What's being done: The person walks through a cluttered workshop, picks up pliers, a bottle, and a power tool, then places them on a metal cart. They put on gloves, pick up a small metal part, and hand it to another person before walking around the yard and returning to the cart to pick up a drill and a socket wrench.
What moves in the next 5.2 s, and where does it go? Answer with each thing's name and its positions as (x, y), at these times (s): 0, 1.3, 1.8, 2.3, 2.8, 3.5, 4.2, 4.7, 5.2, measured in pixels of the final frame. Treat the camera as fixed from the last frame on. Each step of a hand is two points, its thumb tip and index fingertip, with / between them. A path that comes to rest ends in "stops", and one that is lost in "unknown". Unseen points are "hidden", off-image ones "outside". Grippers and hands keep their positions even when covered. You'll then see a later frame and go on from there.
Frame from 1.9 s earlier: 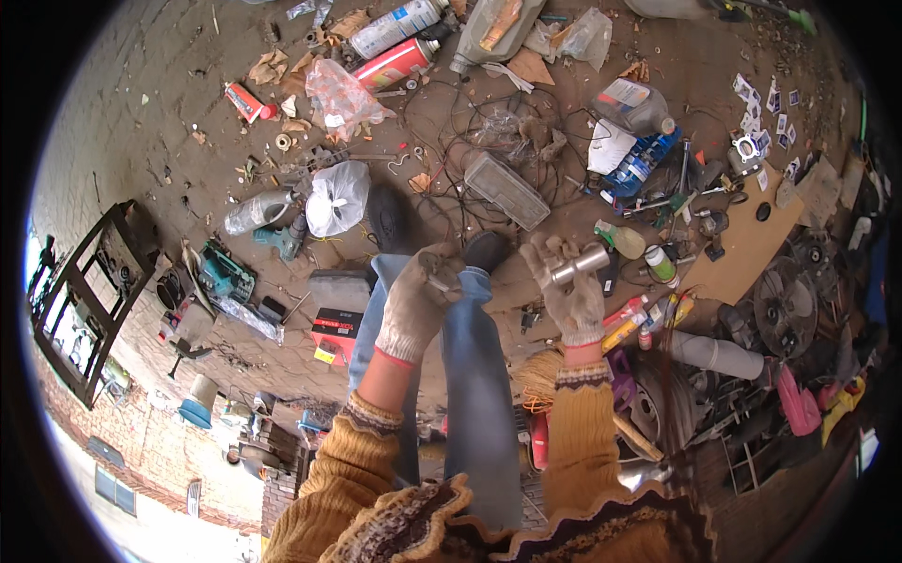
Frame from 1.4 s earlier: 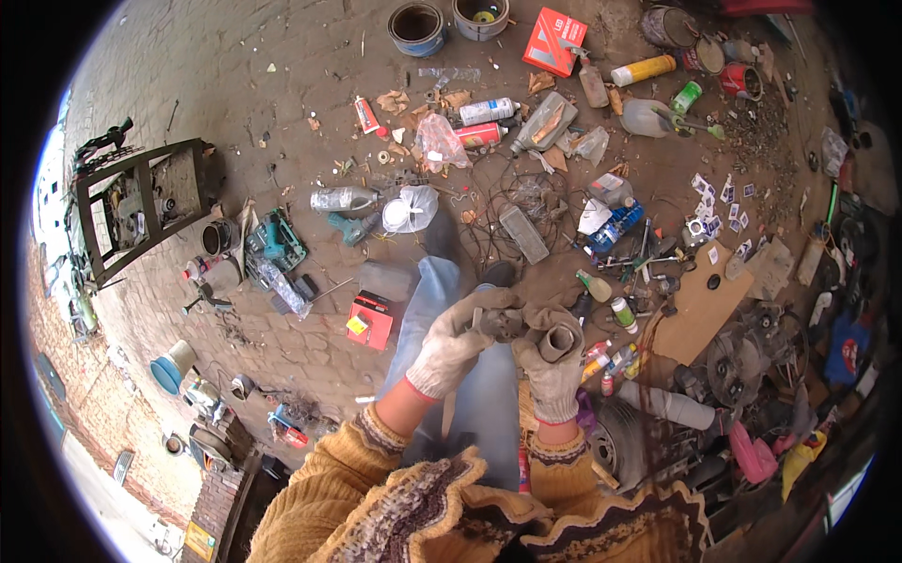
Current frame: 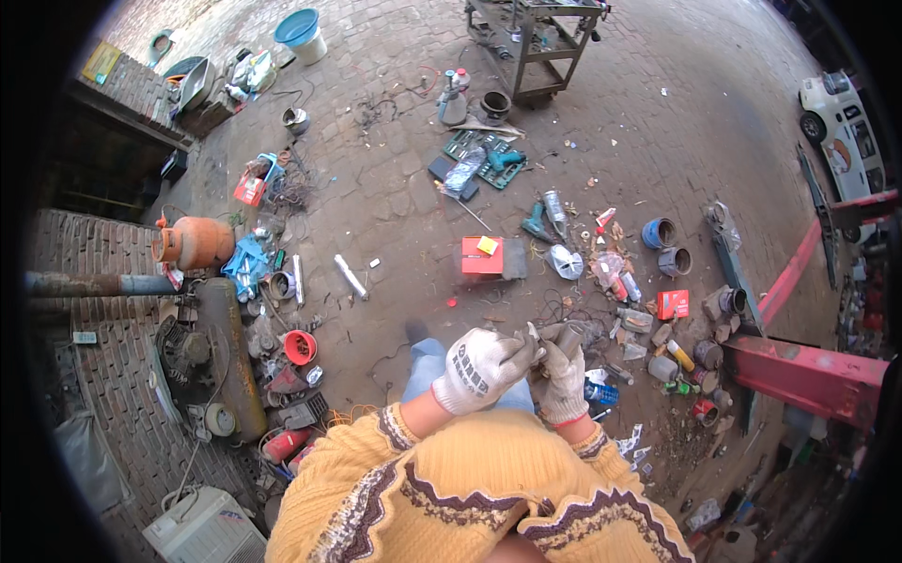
long silver socket: (537, 342) (388, 98) (383, 44) outside (554, 27) outside outside (330, 8) (275, 45)
small metal arm with ring end: (523, 342) (362, 103) (354, 37) (321, 18) (327, 4) outside outside (326, 16) (271, 51)
left hand: (520, 370)/(531, 348) (351, 115)/(354, 103) (349, 39)/(350, 40) (322, 3)/(338, 10) outside/(335, 2) outside outside (323, 14)/(327, 25) (269, 50)/(272, 57)
right hand: (545, 342)/(543, 335) (376, 100)/(375, 105) (373, 53)/(371, 51) outside (550, 20)/(550, 24) outside outside (331, 5)/(325, 12) (276, 37)/(272, 47)

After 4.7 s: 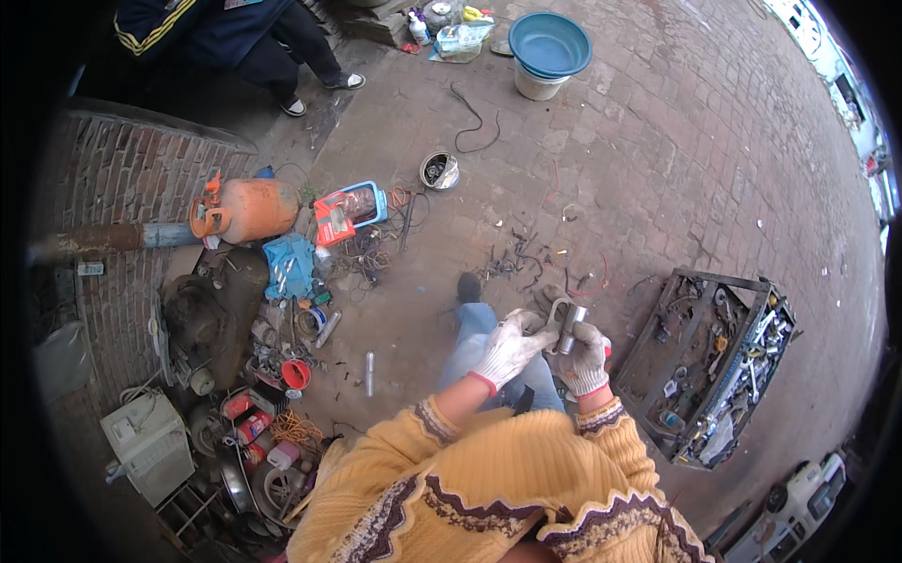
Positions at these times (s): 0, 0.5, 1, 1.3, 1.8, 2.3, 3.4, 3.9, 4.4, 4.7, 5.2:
long silver socket: (569, 329) (452, 262) (449, 234) (455, 213) hidden hidden hidden hidden hidden hidden hidden
small metal arm with ring end: (554, 318) (436, 269) (394, 256) (371, 261) (393, 245) (416, 228) (665, 357) (706, 342) hidden hidden hidden
left hand: (551, 331)/(540, 329) (432, 279)/(434, 270) (385, 260)/(394, 257) (360, 254)/(368, 254) (371, 253)/(376, 253) (406, 234)/(412, 235) (637, 325)/(631, 314) (712, 349)/(704, 341) (650, 203)/(644, 199) (536, 145)/(530, 146) (583, 66)/(567, 73)
right hand: (576, 328)/(563, 310) (464, 250)/(448, 238) (460, 224)/(446, 220) (451, 207)/(449, 205) (446, 184)/(461, 189) (428, 224)/(421, 226) (672, 354)/(665, 349) (704, 354)/(705, 340) (730, 380)/(729, 387) (724, 383)/(719, 382) (729, 288)/(719, 296)

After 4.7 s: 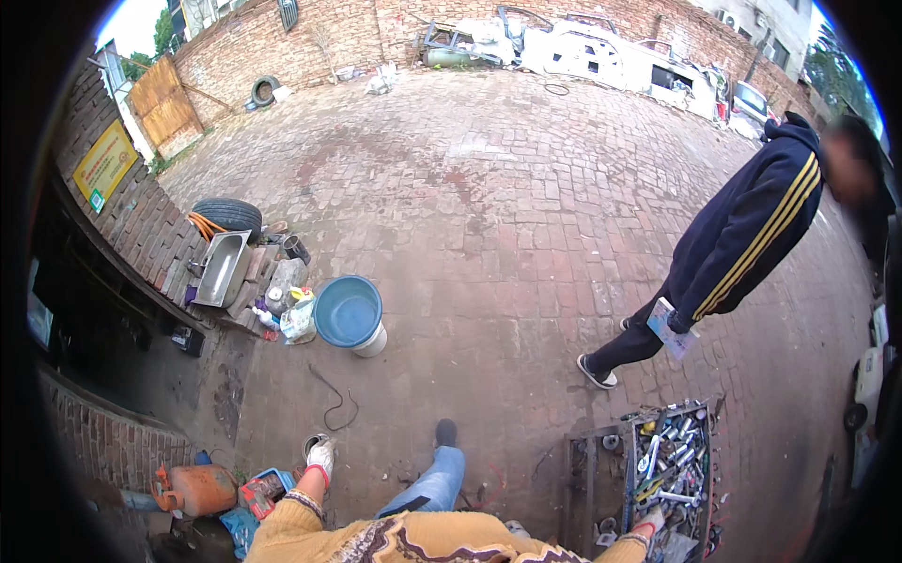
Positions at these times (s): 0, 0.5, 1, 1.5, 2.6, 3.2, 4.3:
left hand: (334, 440)/(336, 438) (352, 344)/(349, 352) (355, 288)/(355, 306) (333, 250)/(333, 261) (335, 161)/(335, 171) (339, 110)/(339, 116) (355, 94)/(358, 99)
right hand: (660, 503)/(657, 503) (607, 433)/(603, 444) (519, 218)/(523, 222) (486, 195)/(490, 203) (419, 116)/(421, 121) (430, 116)/(433, 117) (336, 56)/(335, 58)

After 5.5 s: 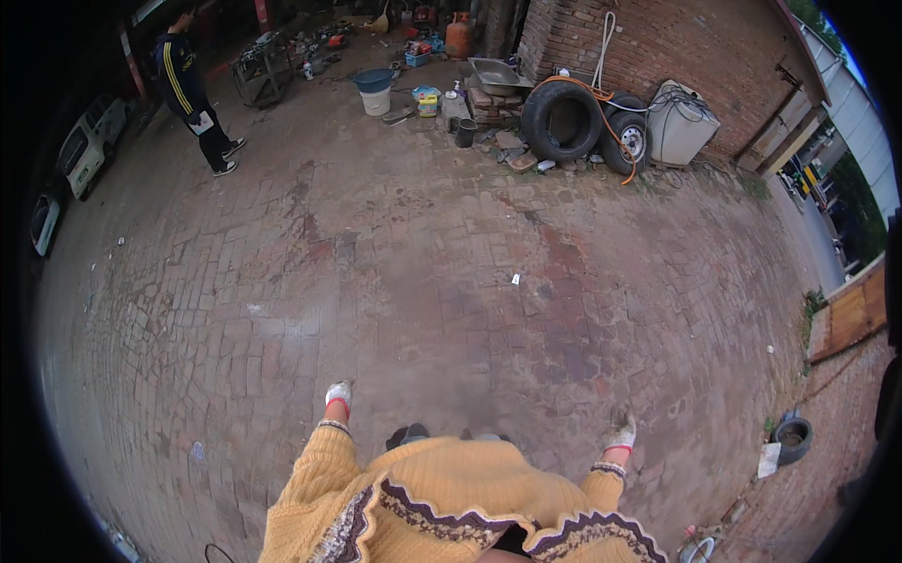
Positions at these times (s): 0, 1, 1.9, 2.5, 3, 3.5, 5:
left hand: (350, 381)/(345, 387) (275, 302)/(279, 312) (293, 112)/(291, 119) (274, 125)/(275, 131) (295, 51)/(294, 55) (307, 68)/(306, 73) (340, 24)/(338, 28)
right hand: (632, 411)/(626, 405) (404, 129)/(407, 138) (414, 76)/(412, 81) (357, 31)/(356, 36) (383, 20)/(382, 25) (365, 0)/(363, 3) outside

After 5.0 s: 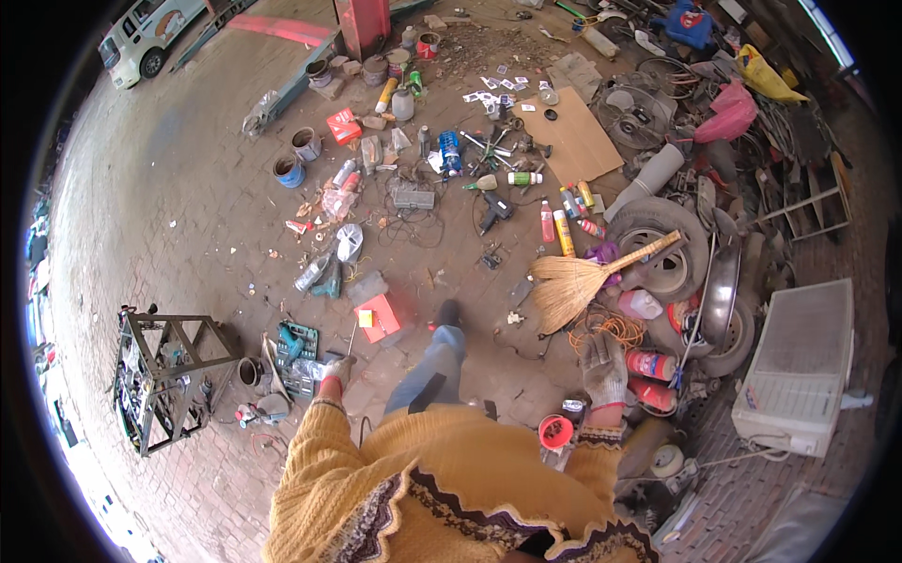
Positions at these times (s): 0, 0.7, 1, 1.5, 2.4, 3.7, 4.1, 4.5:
black impact wrench: (495, 210) (495, 210) (495, 210) (495, 210) (500, 208) (427, 266) (432, 249) (385, 296)
small black latch with cable: (489, 260) (489, 260) (489, 260) (487, 260) (471, 246) hidden hidden hidden
left hand: (355, 366)/(350, 364) (460, 287)/(457, 285) (513, 271)/(514, 278) (488, 265)/(489, 269) (478, 255)/(483, 257) (429, 342)/(432, 336) (472, 419)/(469, 416) (467, 477)/(464, 475)
right hand: (615, 341)/(606, 336) (551, 217)/(549, 220) (502, 226)/(507, 226) (495, 275)/(506, 275) (496, 226)/(499, 230) (476, 267)/(472, 267) (459, 236)/(468, 233) (403, 281)/(409, 279)

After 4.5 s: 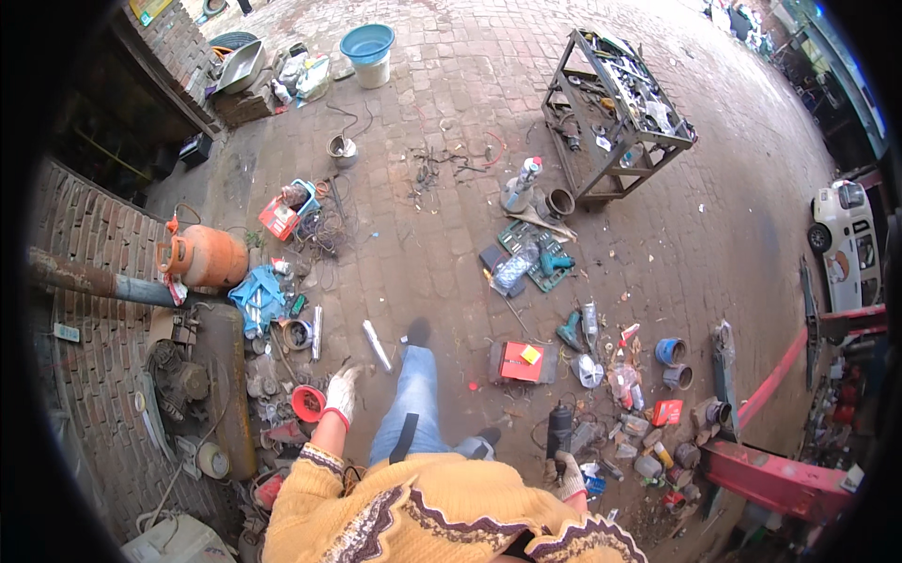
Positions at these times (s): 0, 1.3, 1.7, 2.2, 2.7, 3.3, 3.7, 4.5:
black impact wrench: (560, 434) (540, 123) (544, 124) (558, 144) (570, 161) (570, 161) (570, 161) hidden
left hand: (357, 369)/(357, 360) (399, 118)/(389, 128) (411, 90)/(402, 95) (406, 112)/(393, 118) (432, 106)/(423, 110) (438, 89)/(434, 92) (504, 89)/(494, 96) (507, 153)/(502, 154)
right hand: (558, 451)/(555, 456) (534, 131)/(536, 139) (539, 126)/(537, 132) (579, 167)/(575, 168) (556, 160)/(551, 164) (510, 120)/(504, 128) (457, 199)/(455, 207) (333, 349)/(333, 352)

